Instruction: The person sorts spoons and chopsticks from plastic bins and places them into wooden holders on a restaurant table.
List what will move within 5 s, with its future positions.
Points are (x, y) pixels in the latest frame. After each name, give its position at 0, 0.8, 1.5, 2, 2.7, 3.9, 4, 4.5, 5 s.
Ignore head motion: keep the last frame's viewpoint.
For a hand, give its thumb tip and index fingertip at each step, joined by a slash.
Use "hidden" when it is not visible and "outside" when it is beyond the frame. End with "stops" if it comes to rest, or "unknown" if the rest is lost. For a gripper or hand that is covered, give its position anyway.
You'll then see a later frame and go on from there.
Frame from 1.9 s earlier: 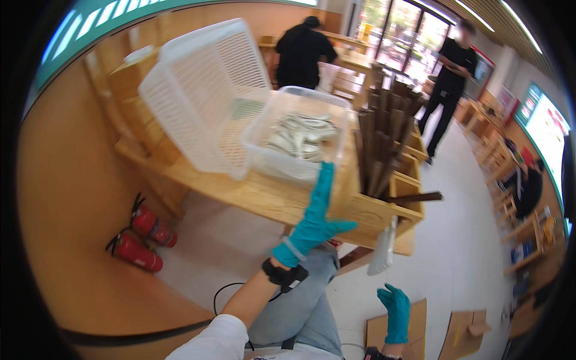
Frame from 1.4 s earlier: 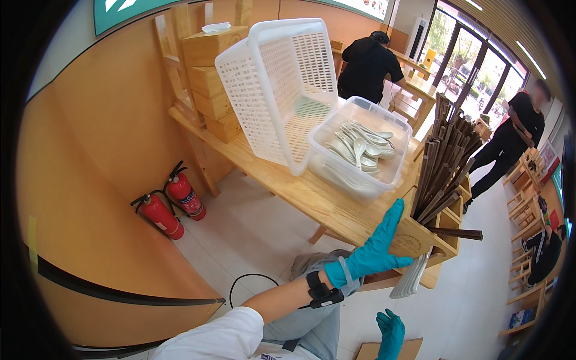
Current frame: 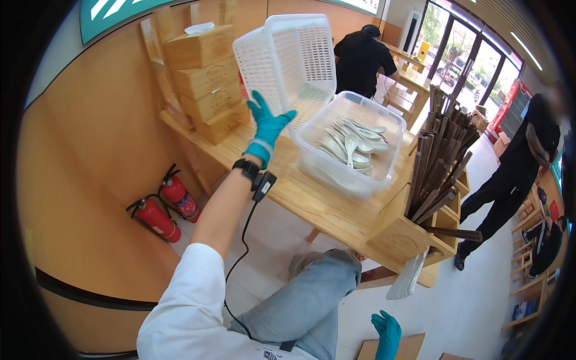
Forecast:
wooden holder with chopsticks and spoons: (414, 232) (421, 238) (341, 219) (245, 163) (234, 127) (239, 120) stops
left hand: (292, 109)/(252, 91) (398, 246)/(389, 206) (321, 228)/(295, 195) (235, 182)/(206, 165) (255, 155)/(215, 143) (355, 257)/(373, 232) (354, 255)/(373, 231) (335, 180)/(340, 153) (349, 148)/(354, 136)
right hand: (391, 322)/(386, 313) (441, 269)/(445, 252) (371, 259)/(387, 237) (275, 188)/(292, 162) (259, 122)/(275, 113) (420, 202)/(442, 183) (417, 202)/(439, 181) (416, 202)/(435, 180) (421, 205)/(440, 181)

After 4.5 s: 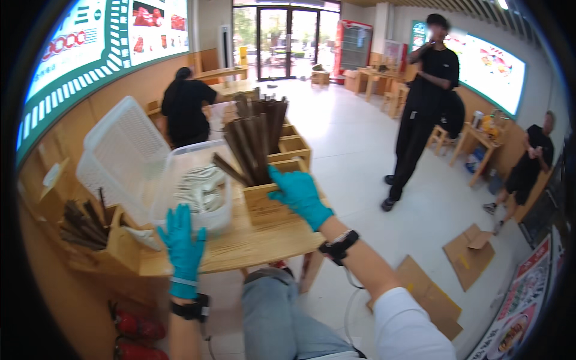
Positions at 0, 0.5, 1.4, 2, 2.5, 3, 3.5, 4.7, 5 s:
left hand: (199, 229)/(186, 209) (191, 200)/(189, 187) (190, 191)/(190, 185) (186, 189)/(188, 195) (177, 202)/(182, 190) (172, 208)/(184, 183) (181, 212)/(199, 183) (192, 175)/(194, 171) (197, 176)/(197, 173)
right hand: (272, 195)/(272, 167) (277, 194)/(276, 165) (278, 202)/(276, 166) (277, 198)/(276, 165) (261, 200)/(266, 168) (268, 203)/(272, 170) (277, 202)/(275, 169) stops

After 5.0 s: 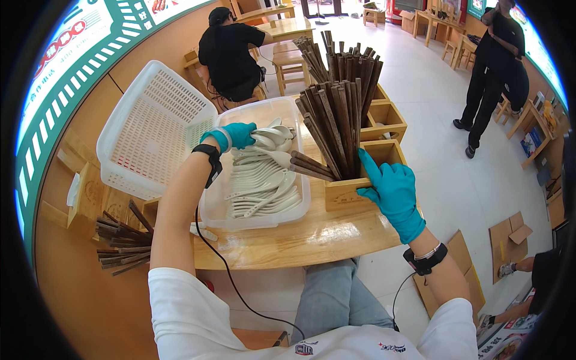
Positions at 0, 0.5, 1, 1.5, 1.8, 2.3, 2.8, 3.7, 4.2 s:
bunch of white spoons: (272, 138) (272, 142) (274, 142) (274, 140) (265, 139) (196, 142) (202, 193) (336, 291) (326, 293)
left hand: (252, 142)/(252, 138) (258, 168)/(259, 141) (256, 164)/(258, 149) (254, 158)/(254, 147) (245, 152)/(243, 143) (204, 155)/(209, 158) (218, 199)/(225, 196) (352, 307)/(355, 300) (348, 304)/(348, 296)
right hand: (360, 191)/(364, 150) (360, 191)/(364, 150) (358, 189)/(362, 149) (353, 189)/(360, 149) (352, 186)/(359, 148) (353, 181)/(366, 148) (232, 210)/(236, 173) (381, 313)/(387, 293) (362, 310)/(368, 296)

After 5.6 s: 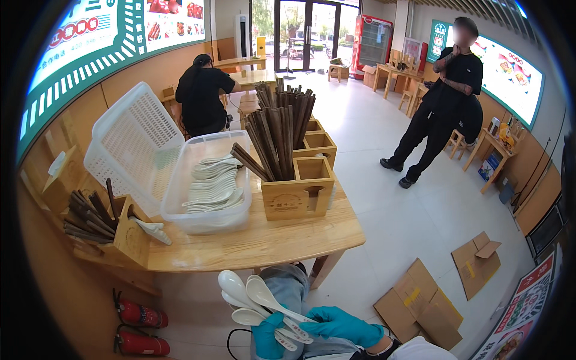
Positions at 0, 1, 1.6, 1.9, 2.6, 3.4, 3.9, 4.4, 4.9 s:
bunch of white spoons: (252, 308) (232, 307) (237, 309) (239, 309) (249, 310) (233, 303) (223, 298) (207, 312) (230, 299)
white soup spoon: (275, 304) (335, 196) (318, 195) (315, 210) (314, 211) (314, 220) stops
left hand: (278, 316)/(286, 317) (256, 320)/(261, 312) (261, 320)/(257, 312) (265, 321)/(260, 312) (274, 321)/(269, 312) (285, 313)/(286, 306) (250, 318)/(253, 310) (241, 320)/(229, 306) (268, 302)/(262, 290)
right hand: (304, 322)/(304, 325) (348, 233)/(350, 214) (337, 225)/(328, 203) (322, 236)/(323, 215) (317, 246)/(319, 226) (231, 289)/(235, 264) (219, 354)/(206, 332) (262, 324)/(239, 306) (298, 316)/(286, 293)

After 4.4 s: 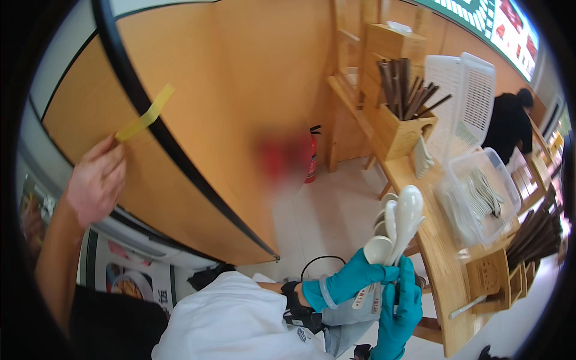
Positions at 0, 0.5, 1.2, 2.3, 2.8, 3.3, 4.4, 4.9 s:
bunch of white spoons: (392, 234) (411, 253) (394, 274) (380, 247) (391, 259) (384, 266) (375, 262) (380, 267)
white soup spoon: hidden (429, 276) (465, 320) (475, 301) (478, 302) (478, 302) (478, 302) hidden
white soup spoon: hidden hidden hidden hidden hidden (385, 279) (476, 300) (474, 299)
left hand: (397, 270)/(401, 254) (418, 289)/(423, 280) (392, 304)/(401, 299) (382, 278)/(386, 272) (383, 284)/(384, 285) (374, 291)/(375, 291) (367, 286)/(369, 286) (370, 292)/(373, 290)
right hand: (390, 289)/(411, 265) (394, 317)/(420, 301) (431, 349)/(437, 338) (457, 312)/(462, 309) (360, 290)/(381, 285) (367, 308)/(384, 294) (469, 304)/(470, 308) (450, 298)/(474, 310)

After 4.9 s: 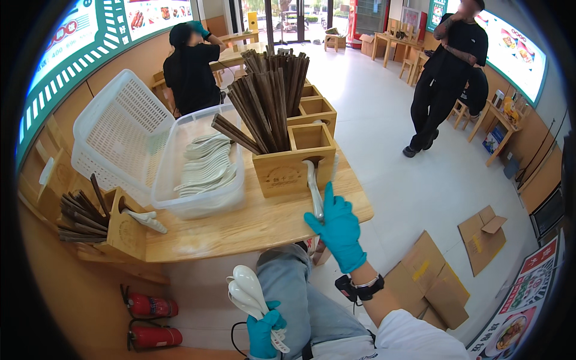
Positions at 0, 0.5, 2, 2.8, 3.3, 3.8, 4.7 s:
bunch of white spoons: (250, 299) (254, 298) (250, 306) (237, 304) (237, 304) (238, 309) (243, 301)
white soup spoon: hidden hidden (261, 286) (340, 189) (315, 189) (311, 194) (311, 194)
left hand: (275, 311)/(276, 305) (279, 313)/(279, 305) (282, 308)/(278, 301) (262, 303)/(257, 294) (264, 306)/(258, 296) (264, 311)/(260, 302) (267, 311)/(265, 302)
right hand: (306, 218)/(330, 186) (310, 228)/(325, 201) (288, 317)/(283, 291) (358, 228)/(357, 212) (321, 199)/(327, 185) (338, 268)/(349, 252) (222, 299)/(225, 274)

